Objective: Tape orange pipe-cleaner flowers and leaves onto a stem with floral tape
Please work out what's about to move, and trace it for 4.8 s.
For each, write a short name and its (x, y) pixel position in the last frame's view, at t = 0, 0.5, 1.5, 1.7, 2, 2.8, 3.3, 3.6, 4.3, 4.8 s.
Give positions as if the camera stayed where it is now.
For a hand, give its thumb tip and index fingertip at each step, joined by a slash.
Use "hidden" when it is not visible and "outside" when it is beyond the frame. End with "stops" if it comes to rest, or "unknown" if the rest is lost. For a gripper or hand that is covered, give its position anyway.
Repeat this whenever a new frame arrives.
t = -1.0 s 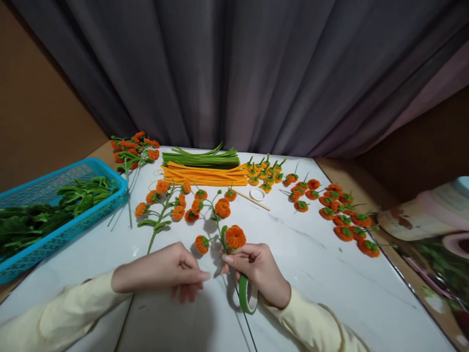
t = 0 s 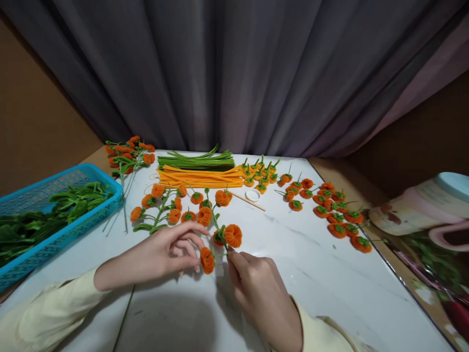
orange flower sprig on wire stem: (221, 238) (222, 261) (210, 255) (222, 245) (228, 237) (231, 236) (227, 239) (225, 240) (225, 244) (230, 240)
green floral tape roll: hidden hidden (238, 320) (244, 302) (250, 294) (251, 290) (248, 291) (247, 294) (248, 299) (252, 295)
orange pipe-cleaner flower: (218, 238) (218, 238) (218, 238) (218, 238) (218, 238) (205, 263) (209, 242) (211, 238) (206, 256) (209, 259)
left hand: (203, 260)/(209, 241) (220, 284)/(232, 272) (256, 210)/(243, 221) unknown
right hand: (240, 270)/(231, 275) (232, 277)/(224, 285) (216, 273)/(214, 279) (221, 261)/(223, 265) (229, 251)/(231, 255) (232, 248)/(235, 252) (227, 253)/(232, 255) (226, 255)/(230, 258) (225, 258)/(231, 261) (230, 254)/(236, 258)

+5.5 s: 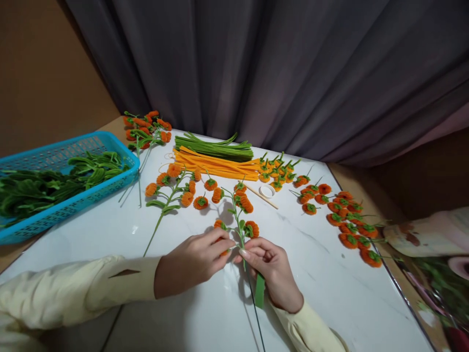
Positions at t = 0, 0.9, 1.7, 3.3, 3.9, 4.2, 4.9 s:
orange flower sprig on wire stem: (240, 233) (235, 231) (233, 235) (246, 226) (249, 229) (261, 226) (269, 219)
green floral tape roll: (259, 289) (259, 296) (268, 300) (269, 296) (276, 321) (277, 327) (278, 291)
orange pipe-cleaner flower: (224, 251) hidden hidden (238, 232) (238, 243) (240, 237) (248, 240)
left hand: (227, 253)/(225, 255) (226, 250)/(232, 255) (239, 259)/(228, 269) (258, 246)/(244, 249) (261, 262)/(247, 253) (265, 255)/(248, 256) (258, 237)/(275, 228)
right hand: (242, 250)/(245, 253) (239, 259)/(241, 262) (239, 268)/(238, 265) (246, 252)/(243, 266) (254, 281)/(243, 288) (257, 277)/(243, 277) (262, 240)/(264, 255)

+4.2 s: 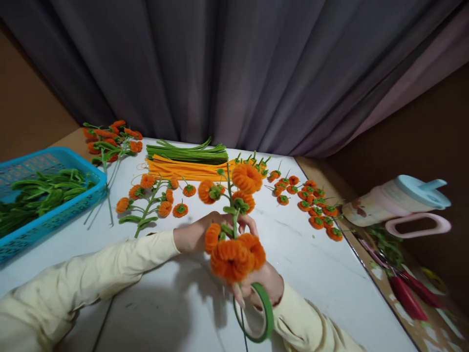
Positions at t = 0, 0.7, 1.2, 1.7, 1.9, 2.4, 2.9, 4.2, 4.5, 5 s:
orange flower sprig on wire stem: (234, 223) (242, 216) (246, 220) (231, 222) (229, 223) (230, 223) (230, 225) (235, 221) (237, 221) (239, 225)
green floral tape roll: (254, 312) (254, 280) (254, 280) (245, 289) (245, 285) (253, 284) (261, 287) (247, 292) (255, 289) (264, 285)
orange pipe-cleaner flower: (214, 238) (221, 239) (227, 239) (217, 237) (214, 236) (214, 240) (216, 253) (252, 229) (258, 231) (263, 241)
left hand: (240, 249)/(226, 254) (232, 234)/(246, 223) (231, 248)/(238, 236) (236, 234)/(230, 248) (234, 234)/(227, 246) (233, 235)/(228, 245) (240, 235)/(234, 259) (243, 234)/(236, 240) (244, 234)/(236, 243) (247, 246)/(242, 242)
right hand: (231, 271)/(224, 274) (237, 236)/(241, 250) (239, 235)/(242, 250) (229, 244)/(232, 258) (228, 246)/(228, 259) (229, 247)/(228, 256) (234, 250)/(228, 260) (232, 242)/(233, 257) (236, 240)/(229, 254) (240, 258)/(232, 267)

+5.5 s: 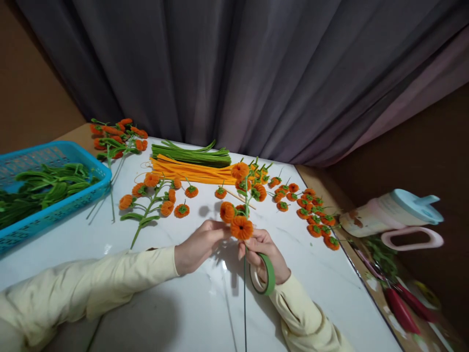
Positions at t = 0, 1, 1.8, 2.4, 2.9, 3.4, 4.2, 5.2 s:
orange flower sprig on wire stem: (245, 215) (241, 215) (233, 217) (233, 218) (234, 217) (234, 219) (238, 223) (232, 209)
green floral tape roll: (262, 274) (250, 269) (243, 271) (247, 272) (248, 275) (248, 277) (245, 279) (243, 280)
orange pipe-cleaner flower: (241, 228) (225, 229) hidden hidden hidden hidden hidden (243, 221)
left hand: (240, 230)/(238, 247) (232, 222)/(242, 222) (239, 225)/(235, 230) (238, 230)/(236, 234) (239, 228)/(235, 233) (242, 231)/(234, 238) (241, 234)/(237, 236) (244, 221)/(230, 226)
right hand: (243, 239)/(241, 249) (237, 231)/(233, 242) (231, 234)/(225, 246) (232, 240)/(231, 248) (230, 241)/(231, 253) (234, 244)/(226, 251) (232, 247)/(229, 257) (231, 234)/(224, 246)

